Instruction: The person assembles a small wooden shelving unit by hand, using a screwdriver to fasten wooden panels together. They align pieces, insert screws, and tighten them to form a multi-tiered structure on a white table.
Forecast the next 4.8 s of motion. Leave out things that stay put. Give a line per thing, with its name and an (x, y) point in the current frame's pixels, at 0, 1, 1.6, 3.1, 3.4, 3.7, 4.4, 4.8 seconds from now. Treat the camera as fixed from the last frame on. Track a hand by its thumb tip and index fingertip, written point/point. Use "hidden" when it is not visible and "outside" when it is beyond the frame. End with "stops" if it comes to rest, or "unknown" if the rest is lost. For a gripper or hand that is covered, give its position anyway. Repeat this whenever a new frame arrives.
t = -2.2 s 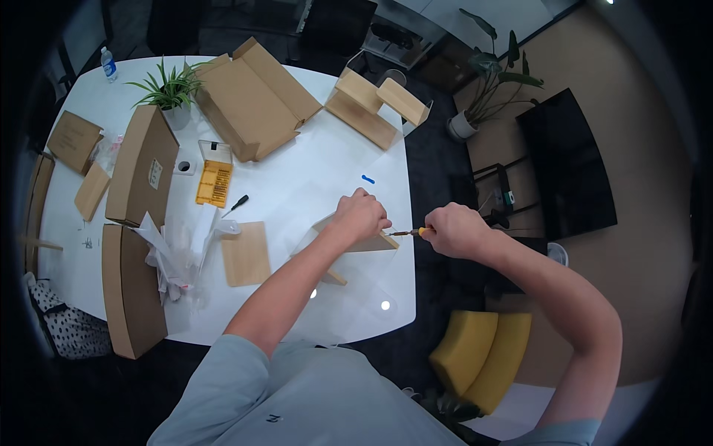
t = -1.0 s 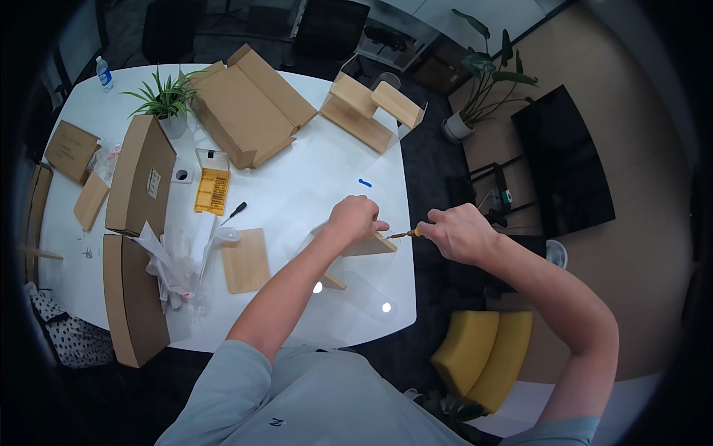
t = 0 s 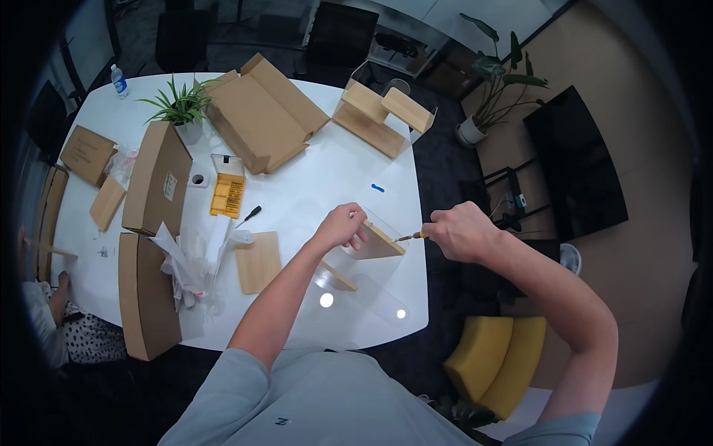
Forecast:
right hand: (440, 234)/(433, 234) (429, 237)/(433, 233) (431, 241)/(428, 234) (430, 236)/(435, 237) (426, 243)/(430, 235) (427, 238)/(433, 235) stops

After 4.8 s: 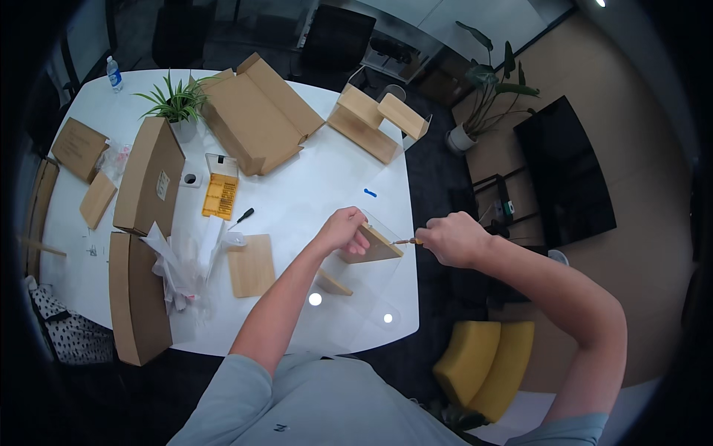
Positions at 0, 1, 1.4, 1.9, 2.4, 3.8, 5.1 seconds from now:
right hand: (428, 244)/(428, 238) (425, 241)/(430, 235) (434, 244)/(431, 236) (431, 244)/(430, 239) (421, 244)/(417, 236) (416, 228)/(416, 228) (426, 243)/(421, 235)

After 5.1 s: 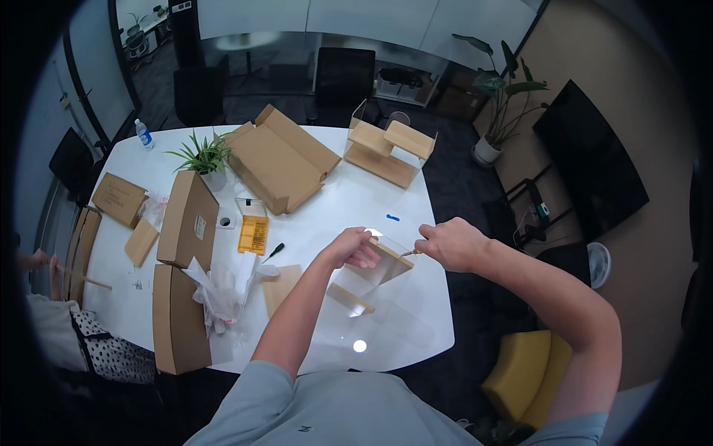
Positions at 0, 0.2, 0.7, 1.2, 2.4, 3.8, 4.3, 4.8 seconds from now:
left hand: (369, 232)/(377, 240) (369, 232)/(376, 240) (370, 233)/(377, 240) (371, 232)/(379, 241) (373, 236)/(382, 242) (361, 237)/(362, 241) (345, 283)/(344, 295) (353, 285)/(344, 277)
right hand: (431, 253)/(426, 246) (437, 249)/(434, 246) (429, 245)/(426, 238) (432, 251)/(438, 247) (434, 245)/(436, 240) (434, 242)/(438, 237) (430, 244)/(433, 239) (432, 244)/(429, 243)

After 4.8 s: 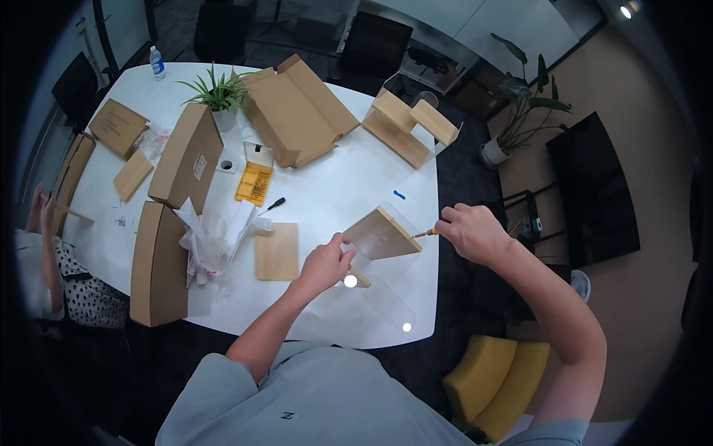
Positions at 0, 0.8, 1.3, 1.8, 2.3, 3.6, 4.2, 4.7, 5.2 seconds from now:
left hand: (357, 256)/(347, 245) (402, 247)/(411, 213) (400, 251)/(413, 217) (402, 250)/(408, 219) (406, 252)/(408, 222) (407, 253)/(411, 222) stops

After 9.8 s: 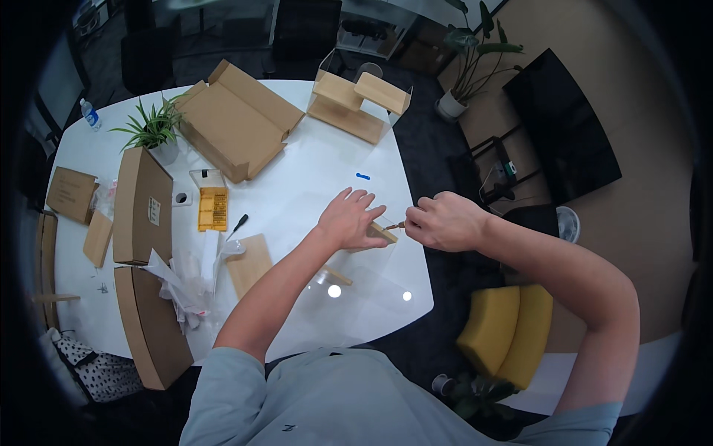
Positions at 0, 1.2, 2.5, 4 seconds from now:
right hand: (420, 231)/(418, 223) (418, 219)/(423, 218) (417, 231)/(414, 224) (420, 217)/(431, 215)

